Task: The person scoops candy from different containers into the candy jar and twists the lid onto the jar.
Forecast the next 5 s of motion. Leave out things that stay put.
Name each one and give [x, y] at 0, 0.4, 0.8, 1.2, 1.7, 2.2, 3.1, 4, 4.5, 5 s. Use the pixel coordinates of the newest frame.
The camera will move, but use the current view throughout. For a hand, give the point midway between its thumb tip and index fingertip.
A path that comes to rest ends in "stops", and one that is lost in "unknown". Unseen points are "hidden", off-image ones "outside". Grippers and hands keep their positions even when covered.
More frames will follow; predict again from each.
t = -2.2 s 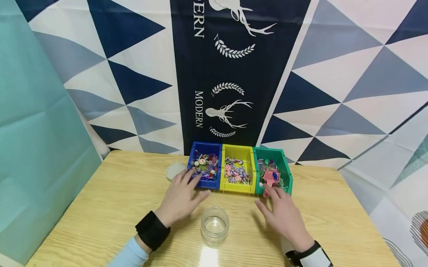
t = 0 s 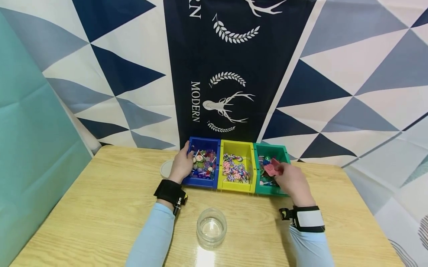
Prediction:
pink plastic scoop: [274, 168] [279, 168] [281, 175] [278, 178] [274, 174] [275, 172] [266, 168] [266, 167] [266, 165] [263, 163]
right hand: [284, 175] [288, 171] [291, 174] [290, 178] [288, 174] [290, 175] [280, 168] [282, 166] stops

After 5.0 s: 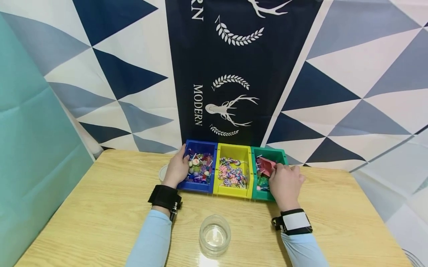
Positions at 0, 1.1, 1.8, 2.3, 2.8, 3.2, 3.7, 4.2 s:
pink plastic scoop: [267, 167] [269, 175] [277, 168] [272, 164] [254, 183] [237, 208] [231, 221] [231, 220]
scoopful of pink and purple candies: hidden hidden [271, 166] [267, 161] [247, 184] [230, 211] [225, 223] [225, 224]
right hand: [283, 168] [289, 178] [297, 171] [293, 170] [273, 183] [258, 200] [250, 212] [248, 212]

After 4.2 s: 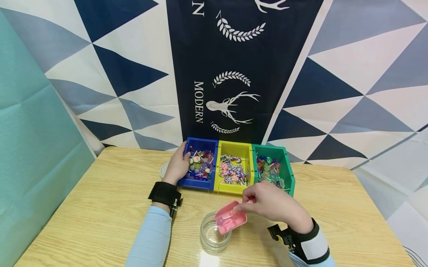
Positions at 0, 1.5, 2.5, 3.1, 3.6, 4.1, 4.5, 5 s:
pink plastic scoop: [231, 217] [232, 217] [249, 202] [281, 178] [279, 181] [273, 178] [273, 173] [266, 168]
scoopful of pink and purple candies: [225, 222] [225, 224] [213, 232] stops
right hand: [249, 210] [248, 211] [267, 196] [297, 177] [291, 184] [288, 184] [286, 179] [277, 173]

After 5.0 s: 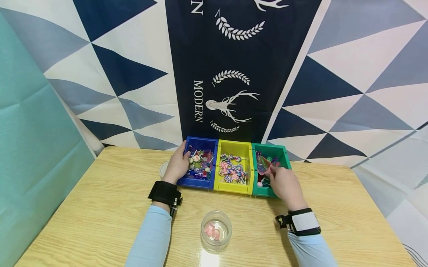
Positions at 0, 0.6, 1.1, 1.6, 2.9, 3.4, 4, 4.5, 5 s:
pink plastic scoop: [265, 167] [268, 168] [269, 169] [274, 166] [260, 154] [244, 182] [232, 212] [230, 215] [230, 215]
scoopful of green and blue candies: [264, 163] [266, 165] [267, 167] [271, 166] [257, 154] [242, 184] [231, 213] [231, 217] [210, 229]
right hand: [276, 171] [281, 169] [286, 169] [293, 167] [284, 159] [270, 178] [254, 200] [250, 205] [251, 205]

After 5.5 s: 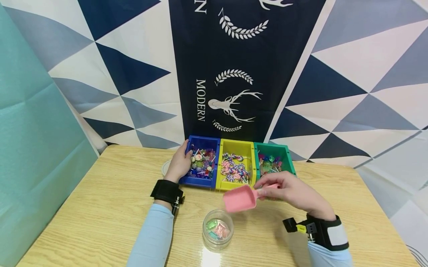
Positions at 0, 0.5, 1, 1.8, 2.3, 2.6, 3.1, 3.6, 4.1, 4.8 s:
pink plastic scoop: [241, 199] [277, 164] [277, 161] [271, 168] [273, 169] [272, 170] [272, 169] [267, 163] [268, 166] [275, 162]
right hand: [264, 190] [294, 165] [294, 171] [286, 172] [290, 168] [291, 167] [290, 167] [279, 170] [287, 165] [302, 162]

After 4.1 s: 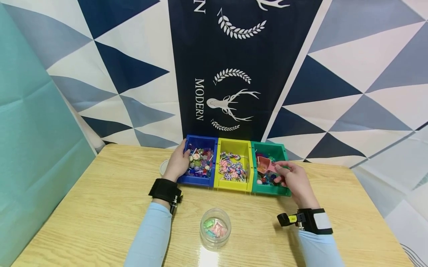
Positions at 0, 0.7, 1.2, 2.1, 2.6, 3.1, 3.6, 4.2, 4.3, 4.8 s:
pink plastic scoop: [265, 165] [272, 161] [276, 159] [277, 154] [271, 156] [253, 178] [237, 196] [228, 207] stops
scoopful of orange and purple lollipops: [262, 164] [266, 160] [269, 156] [271, 151] [265, 153] [249, 181] [234, 199] [224, 213] [224, 214] [226, 211]
right hand: [284, 164] [299, 161] [302, 162] [306, 158] [300, 158] [279, 164] [259, 173] [246, 181] stops

